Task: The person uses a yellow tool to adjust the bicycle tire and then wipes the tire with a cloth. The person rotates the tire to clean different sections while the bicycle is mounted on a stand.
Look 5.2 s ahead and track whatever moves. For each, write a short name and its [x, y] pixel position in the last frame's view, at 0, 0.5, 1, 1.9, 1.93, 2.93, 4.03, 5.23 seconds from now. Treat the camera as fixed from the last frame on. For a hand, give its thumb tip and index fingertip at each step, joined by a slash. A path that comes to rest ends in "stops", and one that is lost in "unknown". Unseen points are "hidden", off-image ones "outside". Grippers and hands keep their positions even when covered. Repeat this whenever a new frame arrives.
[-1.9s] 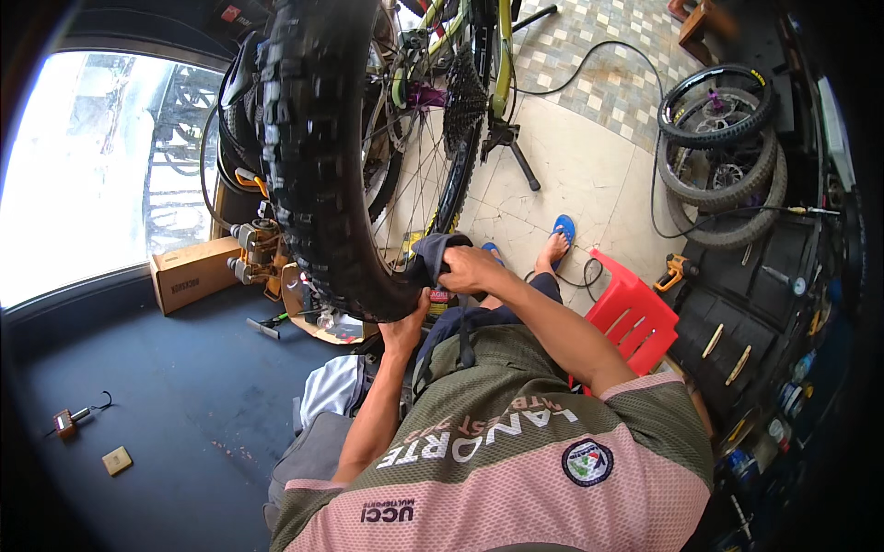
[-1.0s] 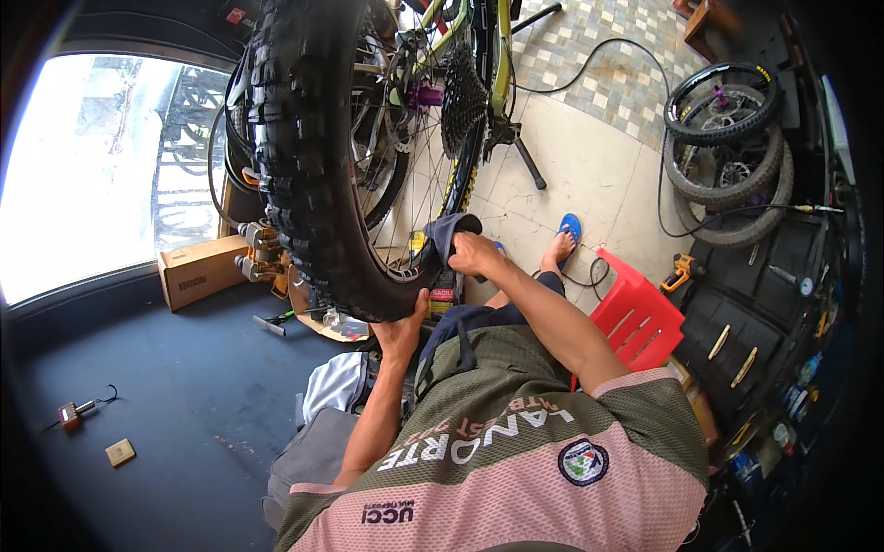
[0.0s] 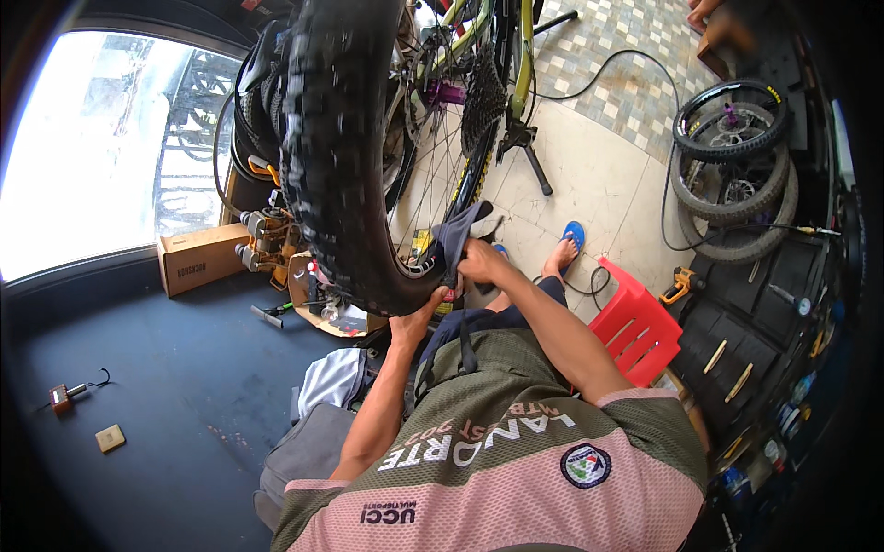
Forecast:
dark gray cloth: [454, 237] [452, 238] [455, 248] [448, 257] [443, 261] [448, 253] [447, 242] [443, 246]
left hand: [442, 292]/[427, 281] [436, 287]/[415, 275] [434, 290]/[423, 282] [424, 294]/[403, 287] [425, 294]/[404, 287] [430, 288]/[414, 281] [428, 293]/[399, 275] [427, 289]/[398, 272]
right hand: [455, 261]/[448, 244] [456, 261]/[449, 244] [450, 276]/[446, 260] [455, 282]/[443, 256] [452, 279]/[440, 252] [444, 282]/[435, 263] [454, 261]/[446, 243] [441, 272]/[431, 260]

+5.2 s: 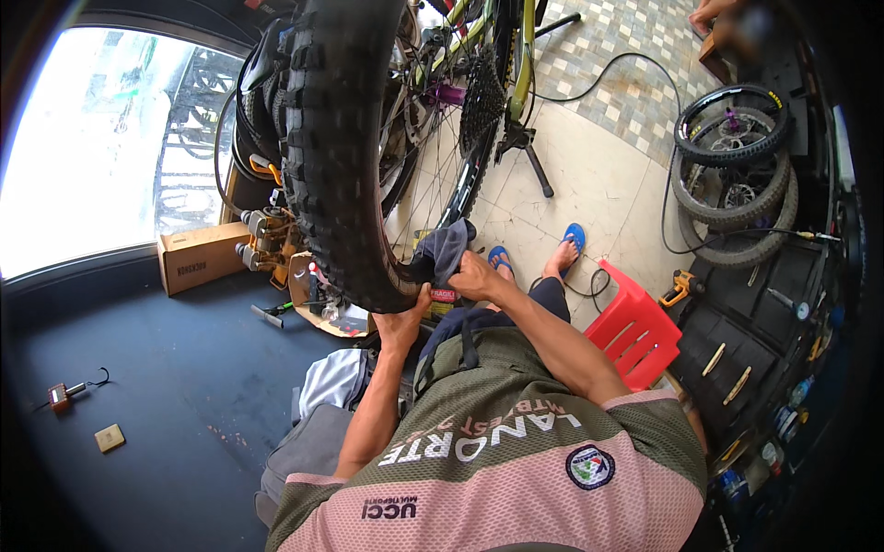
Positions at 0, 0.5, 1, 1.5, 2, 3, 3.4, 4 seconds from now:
bicycle rear wheel with knobby black tire: [351, 156] [348, 157] [350, 157] [347, 157] [348, 160] [369, 153] [384, 148] [432, 117]
dark gray cloth: [446, 248] [478, 250] [451, 267] [452, 273] [459, 267] [447, 260] [441, 248] [467, 274]
left hand: [429, 291]/[401, 273] [432, 291]/[416, 278] [432, 293]/[415, 281] [430, 288]/[418, 279] [430, 291]/[415, 280] [434, 287]/[422, 278] [436, 285]/[414, 268] [444, 283]/[434, 277]
right hand: [444, 274]/[434, 262] [471, 276]/[460, 257] [452, 299]/[447, 282] [449, 304]/[443, 277] [455, 293]/[446, 268] [449, 278]/[434, 252] [447, 276]/[450, 264] [438, 242]/[434, 245]

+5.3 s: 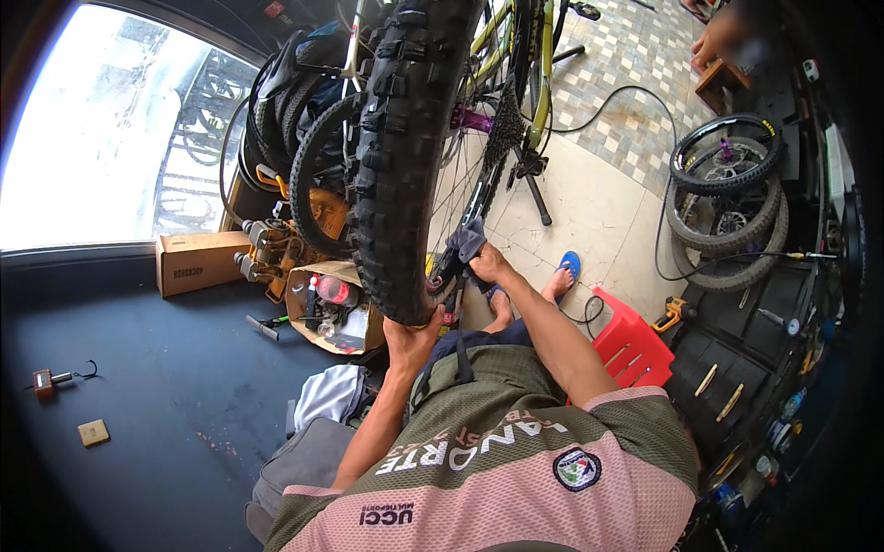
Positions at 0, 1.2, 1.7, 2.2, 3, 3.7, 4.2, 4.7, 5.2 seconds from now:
bicycle rear wheel with knobby black tire: [405, 163] [408, 158] [401, 153] [391, 157] [366, 161] [350, 162] [348, 165] [358, 173] [359, 167]
dark gray cloth: [467, 241] [457, 262] [451, 262] [480, 267] [457, 273] [463, 266] [459, 262] [460, 260] [463, 251]
right hand: [466, 256]/[454, 245] [457, 282]/[450, 275] [460, 286]/[462, 281] [474, 268]/[464, 259] [452, 305]/[450, 291] [464, 289]/[465, 280] [465, 281]/[464, 273] [457, 286]/[454, 270] [460, 279]/[463, 269]

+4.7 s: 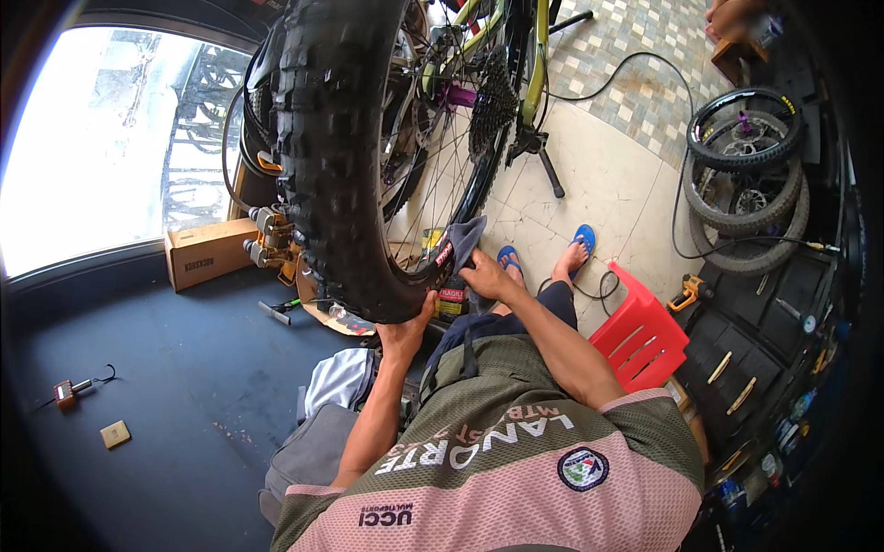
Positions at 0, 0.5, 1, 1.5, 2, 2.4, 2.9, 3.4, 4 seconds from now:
dark gray cloth: [464, 241] [467, 231] [461, 239] [451, 247] [458, 251] [466, 222] [462, 238] [457, 255] [463, 220]
left hand: [431, 302]/[415, 289] [436, 296]/[424, 286] [438, 295]/[431, 287] [438, 293]/[432, 284] [441, 294]/[434, 285] [438, 304]/[416, 287] [432, 301]/[416, 290] [434, 302]/[431, 286] [442, 298]/[430, 285]
right hand: [460, 269]/[458, 252] [463, 261]/[467, 251] [463, 267]/[463, 257] [456, 274]/[454, 269] [456, 275]/[448, 265] [467, 260]/[468, 253] [465, 260]/[462, 250] [457, 280]/[459, 270] [469, 246]/[471, 240]

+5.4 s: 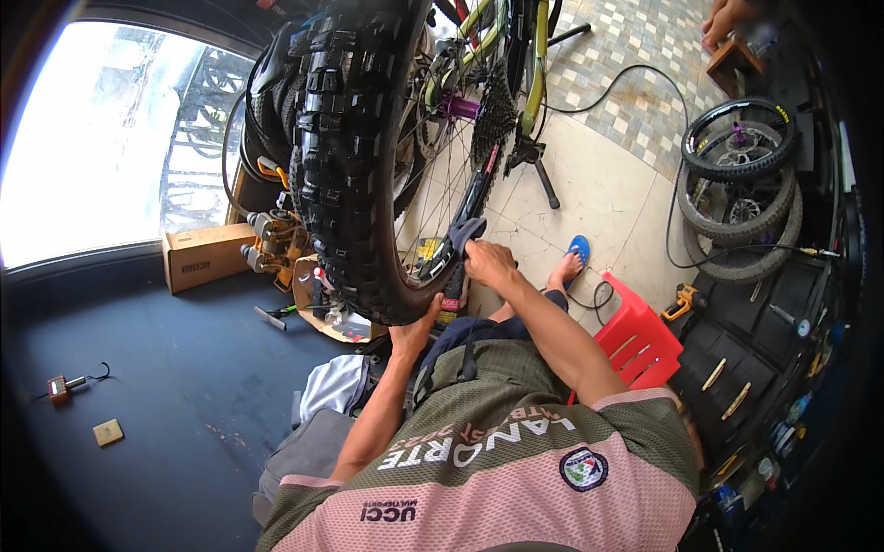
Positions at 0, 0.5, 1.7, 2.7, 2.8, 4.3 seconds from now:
dark gray cloth: [464, 235] [457, 249] [464, 237] [455, 262] [455, 258] [494, 260]
left hand: [442, 301]/[424, 285] [444, 300]/[425, 283] [436, 305]/[410, 283] [436, 303]/[424, 293] [436, 302]/[424, 293] [431, 318]/[376, 288]
right hand: [470, 260]/[470, 251] [461, 278]/[457, 267] [465, 267]/[465, 254] [460, 287]/[458, 272] [459, 283]/[457, 269] [494, 249]/[492, 234]

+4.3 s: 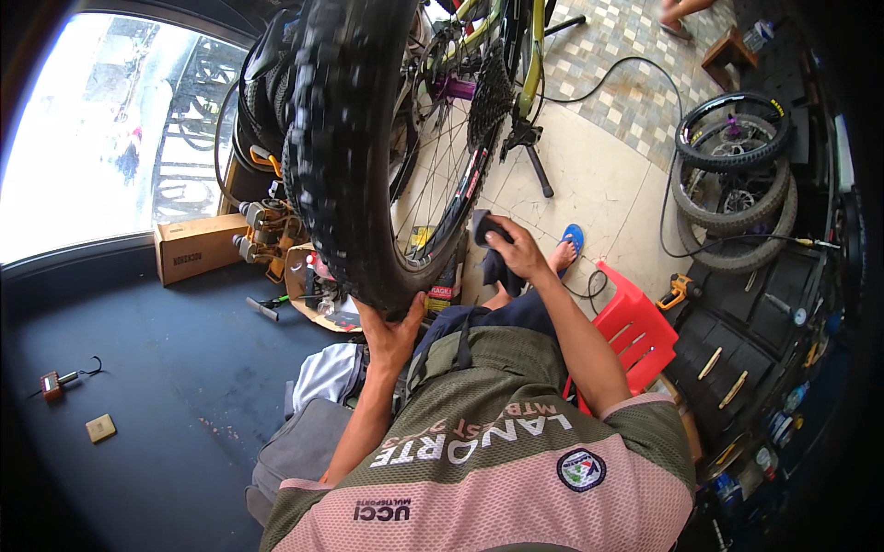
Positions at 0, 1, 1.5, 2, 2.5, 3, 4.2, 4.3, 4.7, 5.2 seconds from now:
bicycle rear wheel with knobby black tire: [359, 159] [343, 140] [324, 151] [337, 148] [332, 152] [340, 152] [349, 150] [349, 150] [352, 144] [350, 142]
dark gray cloth: [490, 244] [426, 245] [465, 263] [462, 269] [447, 227] [444, 217] [455, 227] [452, 212] [447, 225] [451, 220]
left hand: [427, 301]/[370, 270] [414, 306]/[402, 276] [422, 294]/[408, 280] [424, 291]/[415, 274] [428, 295]/[419, 281] [422, 293]/[403, 277] [418, 287]/[401, 277] [419, 286]/[401, 274] stops
right hand: [490, 233]/[488, 218] [435, 258]/[433, 245] [458, 230]/[451, 214] [449, 244]/[438, 226] [453, 244]/[449, 228] [456, 233]/[445, 215] [461, 224]/[450, 203] [468, 228]/[455, 207] [456, 246]/[450, 221] [460, 241]/[454, 219]

